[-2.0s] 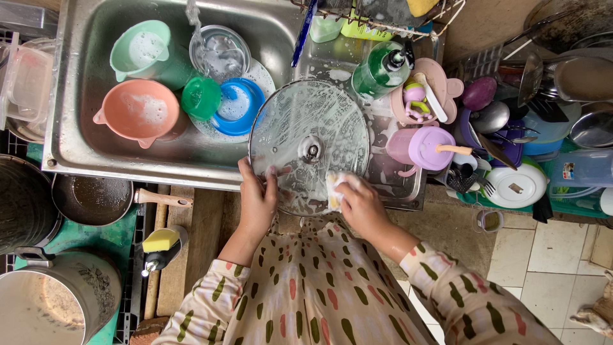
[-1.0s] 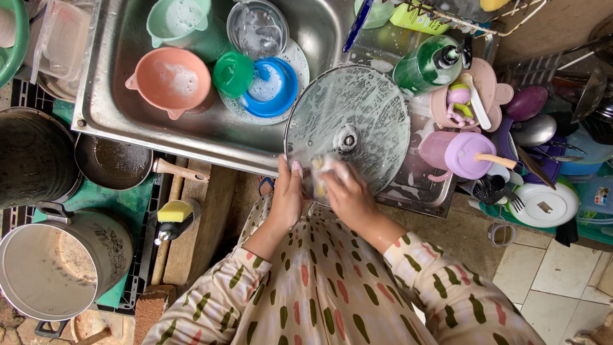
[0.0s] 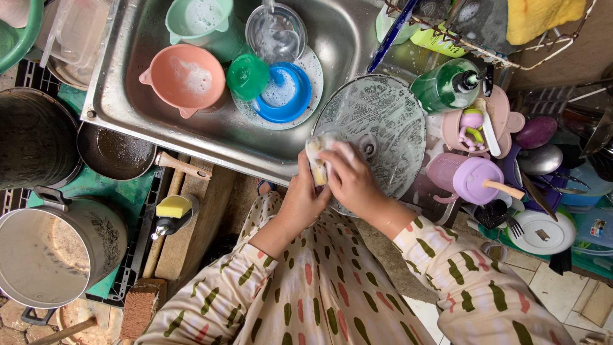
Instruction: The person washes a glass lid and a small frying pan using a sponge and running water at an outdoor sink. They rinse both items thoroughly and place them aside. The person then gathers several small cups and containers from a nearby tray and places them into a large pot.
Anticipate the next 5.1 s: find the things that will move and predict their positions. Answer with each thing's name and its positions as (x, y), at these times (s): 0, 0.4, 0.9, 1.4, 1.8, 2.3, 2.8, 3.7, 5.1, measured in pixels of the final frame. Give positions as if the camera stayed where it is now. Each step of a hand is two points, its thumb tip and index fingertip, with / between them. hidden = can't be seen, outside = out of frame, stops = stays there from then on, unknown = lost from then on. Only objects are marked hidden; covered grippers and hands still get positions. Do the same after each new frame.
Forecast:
glass pot lid: (369, 144) (372, 145) (367, 149) (368, 149) (365, 147) (368, 148) (367, 147) (339, 139) (281, 84)
soapy yellow sponge: (318, 160) (321, 161) (338, 180) (324, 157) (385, 101) (339, 142) (360, 173) (341, 161) (297, 116)
left hand: (331, 184)/(310, 144) (331, 183)/(315, 152) (315, 160)/(312, 141) (328, 172)/(323, 142) (330, 184)/(322, 148) (332, 182)/(325, 147) (331, 181)/(322, 150) (308, 182)/(303, 161) (104, 129)/(109, 127)
right hand: (332, 165)/(325, 151) (335, 155)/(327, 145) (349, 192)/(342, 189) (337, 168)/(331, 150) (381, 109)/(383, 86) (358, 141)/(352, 126) (368, 176)/(363, 166) (350, 164)/(350, 154) (305, 113)/(297, 100)

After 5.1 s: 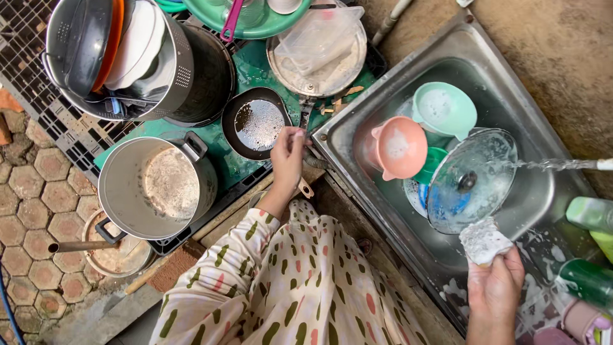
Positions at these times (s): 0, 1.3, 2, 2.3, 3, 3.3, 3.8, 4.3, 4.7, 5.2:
soapy yellow sponge: (484, 241) (482, 226) (516, 264) (521, 302) (526, 312) (531, 308) (543, 318) (519, 289) (494, 275) (492, 285)
small black frying pan with wooden handle: (257, 124) (254, 130) (294, 105) (474, 124) (491, 116) (512, 116) (522, 141) (396, 1) outside outside
left hand: (307, 141)/(307, 139) (275, 189)/(276, 196) (283, 259)/(279, 251) (421, 241)/(409, 237) (436, 226)/(418, 217) (457, 222)/(439, 218) (465, 237)/(453, 230) (353, 75)/(337, 84) outside/(347, 4) (410, 63)/(401, 61)
right hand: (495, 244)/(495, 230) (485, 219)/(484, 206) (524, 272)/(535, 262) (532, 310)/(539, 303) (540, 320)/(545, 312) (546, 316)/(551, 309) (554, 327)/(562, 318) (532, 297)/(539, 287) (502, 284)/(509, 273) (498, 289)/(503, 285)

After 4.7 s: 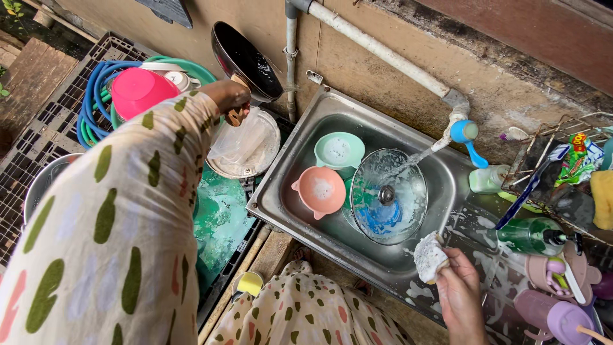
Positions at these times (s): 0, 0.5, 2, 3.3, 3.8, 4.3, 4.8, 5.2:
soapy yellow sponge: (430, 257) (430, 266) (546, 235) (528, 269) (440, 264) (449, 299) (457, 285) (438, 283)
small black frying pan with wooden handle: (247, 63) (271, 76) (326, 194) (453, 258) (463, 263) (465, 265) stops
left hand: (242, 102)/(240, 107) (302, 126)/(297, 127) (289, 305)/(286, 295) (384, 311)/(381, 300) (394, 296)/(388, 293) (395, 300)/(381, 292) (398, 302)/(382, 296) (400, 298)/(385, 294)
right hand: (440, 262)/(439, 250) (436, 267)/(438, 262) (576, 227)/(567, 226) (561, 252)/(541, 250) (443, 285)/(448, 265) (449, 307)/(443, 291) (456, 292)/(457, 281) (445, 296)/(434, 277)

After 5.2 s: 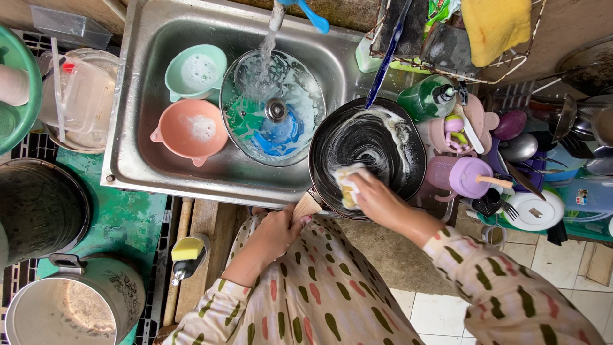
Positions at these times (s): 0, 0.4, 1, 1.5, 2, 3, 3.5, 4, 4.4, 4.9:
soapy yellow sponge: (349, 185) (383, 184) (330, 195) (346, 196) (385, 164) (349, 206) (323, 164) (383, 179) (335, 199) (346, 198)
small black frying pan with wooden handle: (368, 158) (369, 161) (365, 156) (368, 167) (367, 171) (369, 163) (368, 151) (356, 158) (349, 156) (354, 162)
left hand: (306, 216)/(295, 216) (307, 217)/(295, 218) (312, 225)/(296, 218) (308, 227)/(293, 215) (306, 231)/(293, 223) (305, 221)/(290, 214) (310, 217)/(293, 214) (297, 219)/(282, 213) (293, 220)/(277, 215) (296, 225)/(280, 220)
right hand: (357, 195)/(345, 180) (387, 190)/(381, 167) (346, 197)/(332, 184) (355, 195)/(346, 186) (375, 170)/(376, 160) (368, 205)/(348, 191) (329, 169)/(325, 145) (383, 179)/(376, 177) (353, 196)/(335, 194) (360, 194)/(344, 188)

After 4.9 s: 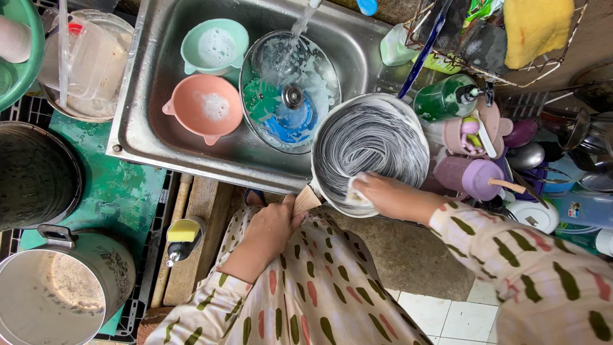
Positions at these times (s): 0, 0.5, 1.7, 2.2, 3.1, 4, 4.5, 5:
soapy yellow sponge: (356, 190) (369, 191) (360, 117) (332, 140) (332, 184) (383, 158) (269, 134) (290, 180)
small black frying pan with wooden handle: (370, 154) (370, 157) (372, 156) (383, 155) (370, 155) (275, 131) (273, 145) (292, 162)
left hand: (306, 213)/(289, 207) (306, 220)/(290, 212) (330, 230)/(311, 230) (339, 227)/(319, 227) (330, 231)/(309, 232) (183, 231)/(178, 221) (201, 241)/(203, 215) (234, 247)/(222, 240)
right hand: (370, 187)/(355, 180) (377, 190)/(365, 186) (373, 130)/(363, 126) (339, 142)/(335, 132) (344, 187)/(333, 187) (400, 157)/(392, 124) (271, 157)/(275, 134) (302, 181)/(301, 167)

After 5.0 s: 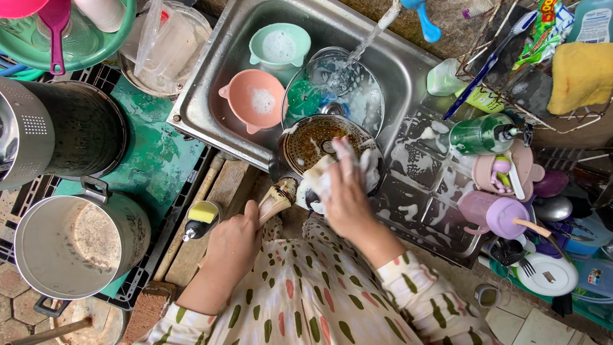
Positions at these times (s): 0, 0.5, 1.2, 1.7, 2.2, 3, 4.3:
soapy yellow sponge: (323, 176) (344, 195) (301, 110) (262, 139) (320, 103) (395, 133) (414, 162)
small black frying pan with wooden handle: (328, 161) (327, 163) (309, 166) (310, 167) (311, 165) (321, 153) (341, 102)
left hand: (258, 228)/(249, 218) (264, 241)/(254, 229) (262, 231)/(239, 224) (259, 225)/(238, 219) (252, 224)/(230, 211) (253, 229)/(235, 226) (293, 168)/(292, 175)
right hand: (334, 180)/(335, 166) (352, 189)/(363, 161) (308, 113)/(302, 103) (264, 152)/(256, 149) (321, 108)/(321, 101) (399, 132)/(396, 125) (433, 164)/(420, 151)

